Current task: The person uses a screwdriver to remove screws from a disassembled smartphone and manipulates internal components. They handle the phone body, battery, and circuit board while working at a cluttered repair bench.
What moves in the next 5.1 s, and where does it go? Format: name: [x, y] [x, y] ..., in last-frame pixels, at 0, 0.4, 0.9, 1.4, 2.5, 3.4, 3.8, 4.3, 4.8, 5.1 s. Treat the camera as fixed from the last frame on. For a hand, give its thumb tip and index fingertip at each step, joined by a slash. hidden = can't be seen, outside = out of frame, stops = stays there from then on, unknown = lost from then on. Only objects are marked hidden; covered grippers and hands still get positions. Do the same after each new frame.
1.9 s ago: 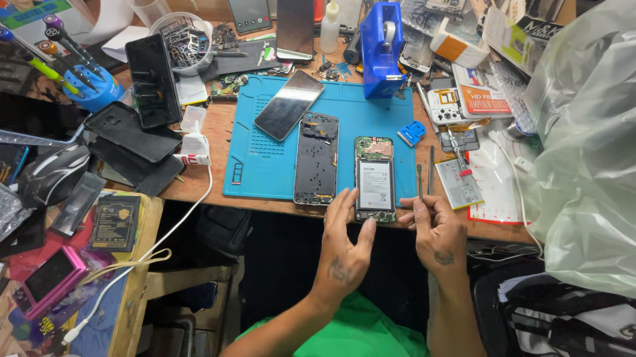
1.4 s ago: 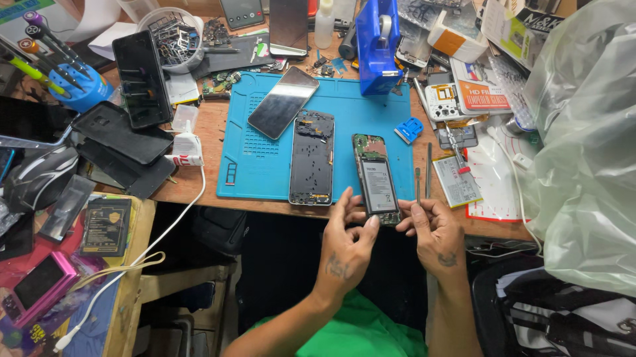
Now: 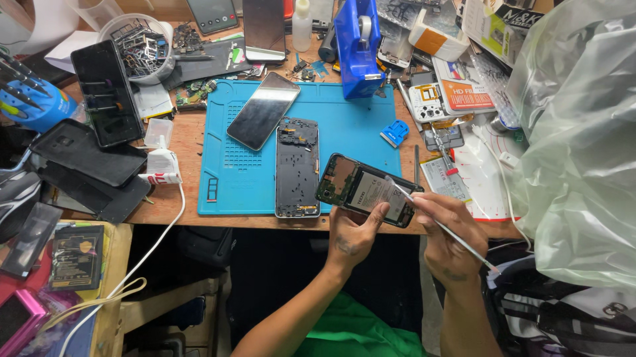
thin metal pry tool: [443, 226] [436, 222] [436, 216] [449, 184] [440, 183] [449, 157] [437, 197] [440, 207] [455, 168] [458, 157]
right hand: [424, 211]/[423, 201] [410, 205]/[414, 198] [408, 200]/[412, 193] [420, 177]/[418, 174] [414, 177]/[414, 173] [420, 162]/[419, 159] [413, 185]/[412, 181] [411, 192]/[415, 186] [427, 169]/[424, 167] [429, 162]/[426, 162]

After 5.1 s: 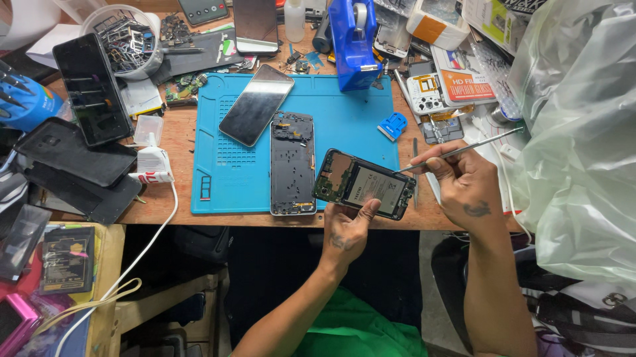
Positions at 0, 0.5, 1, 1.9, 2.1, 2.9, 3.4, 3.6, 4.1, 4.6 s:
thin metal pry tool: [458, 151] [442, 192] [453, 176] [446, 189] [452, 162] [435, 192] [448, 141] [447, 133] [432, 191] [447, 143]
right hand: [427, 156]/[425, 156] [416, 178]/[416, 173] [423, 170]/[423, 167] [419, 177]/[421, 172] [430, 164]/[426, 163] [406, 178]/[408, 173] [423, 148]/[420, 150] [423, 141]/[417, 146] [404, 178]/[405, 173] [422, 149]/[416, 152]

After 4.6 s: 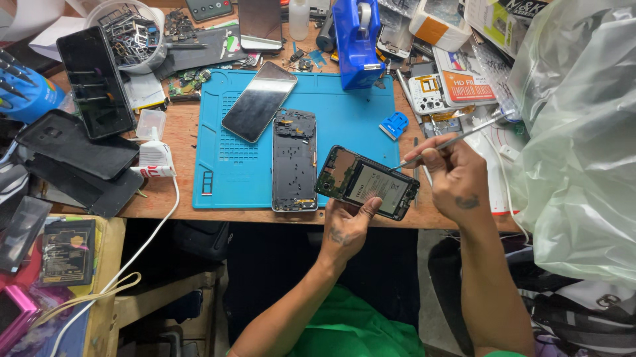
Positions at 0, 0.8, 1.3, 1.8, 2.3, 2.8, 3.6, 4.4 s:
thin metal pry tool: [450, 142] [430, 190] [450, 135] [435, 173] [434, 145] [446, 156] [449, 151] [439, 165]
right hand: [425, 148]/[419, 151] [403, 175]/[405, 169] [419, 143]/[415, 145] [403, 165]/[405, 161] [413, 147]/[409, 149] [416, 156]/[413, 156] [419, 152]/[415, 152] [419, 159]/[415, 159]

